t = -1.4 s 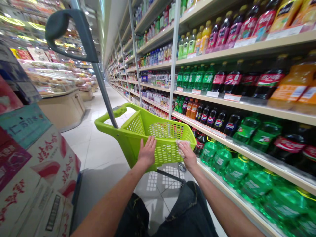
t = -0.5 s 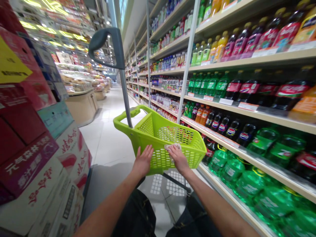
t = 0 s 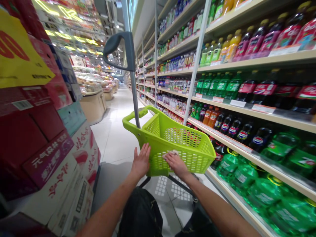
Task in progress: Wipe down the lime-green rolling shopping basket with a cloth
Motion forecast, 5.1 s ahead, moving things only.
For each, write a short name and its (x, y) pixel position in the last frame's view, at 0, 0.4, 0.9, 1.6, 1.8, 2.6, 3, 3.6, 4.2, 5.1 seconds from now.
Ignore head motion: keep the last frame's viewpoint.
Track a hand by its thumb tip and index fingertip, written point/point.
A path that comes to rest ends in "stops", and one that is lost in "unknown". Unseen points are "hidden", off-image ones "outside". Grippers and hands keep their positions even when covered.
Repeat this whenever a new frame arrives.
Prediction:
lime-green rolling shopping basket: (168, 142) (168, 141) (168, 141) (170, 141) (171, 142) (170, 141) (172, 139) (171, 137) (174, 136) (175, 134)
small white cloth: (170, 155) (160, 146) (149, 145) (145, 132) (151, 149) (167, 140) (158, 136) (150, 134) (158, 134) (191, 142)
left hand: (146, 160)/(150, 147) (143, 151)/(143, 139) unknown
right hand: (170, 162)/(164, 158) (159, 155)/(153, 152) (147, 153)/(142, 151) (144, 143)/(138, 139) (149, 156)/(143, 153) (173, 146)/(165, 136) (164, 141)/(157, 132) (154, 137)/(148, 127) (163, 138)/(157, 128) (198, 146)/(191, 138)

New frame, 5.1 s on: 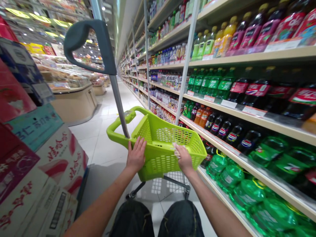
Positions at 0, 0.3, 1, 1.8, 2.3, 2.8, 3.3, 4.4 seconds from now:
small white cloth: (176, 150) (201, 152) (194, 151) (158, 145) (134, 142) (128, 145) (122, 147) (133, 132)
left hand: (143, 154)/(147, 141) (142, 153)/(147, 141) (139, 157)/(144, 144) (121, 152)/(121, 136) (112, 154)/(115, 137) (110, 152)/(116, 135) (112, 153)/(118, 136) (123, 150)/(129, 134)
right hand: (183, 155)/(177, 145) (201, 158)/(195, 147) (194, 156)/(190, 147) (159, 151)/(156, 142) (137, 148)/(132, 141) unknown

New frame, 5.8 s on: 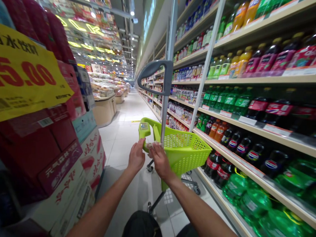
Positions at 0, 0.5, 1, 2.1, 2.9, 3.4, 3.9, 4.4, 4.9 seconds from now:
lime-green rolling shopping basket: (175, 150) (171, 150) (169, 147) (164, 147) (165, 146) (166, 147) (166, 147) (169, 147) (169, 146)
small white cloth: (151, 146) (160, 152) (162, 147) (170, 142) (173, 136) (149, 137) (144, 136) (164, 142) (174, 142)
left hand: (140, 154)/(146, 139) (148, 154)/(151, 144) (159, 152)/(158, 145) (164, 146)/(164, 140) (171, 145)/(171, 134) (153, 141)/(156, 137) (146, 139)/(149, 135) (161, 146)/(165, 141) (171, 146)/(175, 142)
right hand: (155, 156)/(151, 148) (166, 157)/(158, 149) (167, 155)/(161, 147) (173, 150)/(168, 144) (175, 144)/(179, 131) (180, 149)/(180, 141) (183, 152)/(182, 143) (185, 153)/(185, 142) (186, 154)/(188, 142)

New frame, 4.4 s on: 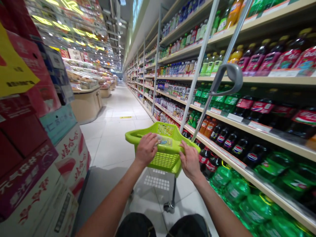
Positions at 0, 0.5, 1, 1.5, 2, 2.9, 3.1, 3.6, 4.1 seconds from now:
lime-green rolling shopping basket: (163, 145) (163, 145) (163, 144) (163, 143) (163, 143) (163, 143) (162, 145) (167, 145) (176, 148)
small white cloth: (157, 141) (169, 140) (182, 144) (177, 141) (181, 143) (157, 133) (178, 141) (177, 136) (181, 140)
left hand: (154, 145)/(158, 140) (165, 145)/(169, 140) (178, 148)/(182, 141) (176, 145)/(177, 143) (180, 145)/(181, 143) (160, 138)/(161, 136) (177, 146)/(179, 143) (179, 143)/(181, 140) (183, 146)/(185, 144)
right hand: (180, 152)/(180, 141) (181, 152)/(183, 140) (189, 149)/(192, 138) (189, 152)/(192, 140) (189, 152)/(191, 141) (185, 150)/(185, 139) (183, 149)/(184, 138) (192, 149)/(190, 141) (202, 157)/(201, 151)

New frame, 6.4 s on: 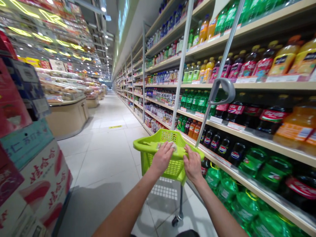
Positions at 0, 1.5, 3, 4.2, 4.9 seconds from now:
small white cloth: (173, 146) (172, 146) (155, 146) (204, 150) (180, 154)
left hand: (168, 152)/(172, 147) (170, 153)/(174, 149) (158, 157)/(157, 140) (154, 157)/(152, 146) (157, 156)/(153, 146)
right hand: (184, 156)/(185, 144) (187, 159)/(187, 148) (156, 151)/(156, 142) (206, 157)/(201, 154) (185, 163)/(180, 152)

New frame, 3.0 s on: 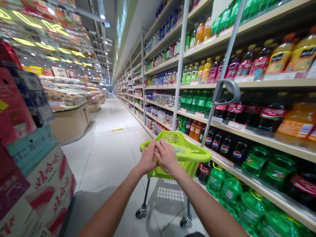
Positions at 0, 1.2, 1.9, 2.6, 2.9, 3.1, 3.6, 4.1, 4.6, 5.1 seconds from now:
lime-green rolling shopping basket: (172, 153) (167, 155) (168, 156) (167, 156) (169, 156) (167, 156) (166, 157) (165, 157) stops
small white cloth: (157, 147) (205, 150) (181, 155) (195, 153) (172, 152) (205, 154) (200, 153) (179, 153) (168, 157) (159, 160)
left hand: (160, 159)/(158, 142) (156, 158)/(154, 147) (159, 158)/(154, 148) (160, 158)/(156, 148) (160, 158)/(156, 148) (158, 158)/(155, 149) (158, 159)/(155, 149) (158, 160)/(155, 150) (148, 163)/(150, 152) (146, 167)/(150, 154)
right hand: (158, 152)/(157, 144) (208, 157)/(203, 154) (187, 163)/(181, 153) (196, 161)/(190, 153) (179, 162)/(172, 156) (204, 163)/(198, 154) (200, 164)/(193, 154) (184, 165)/(177, 159) (174, 170)/(167, 167) (165, 171)/(158, 168)

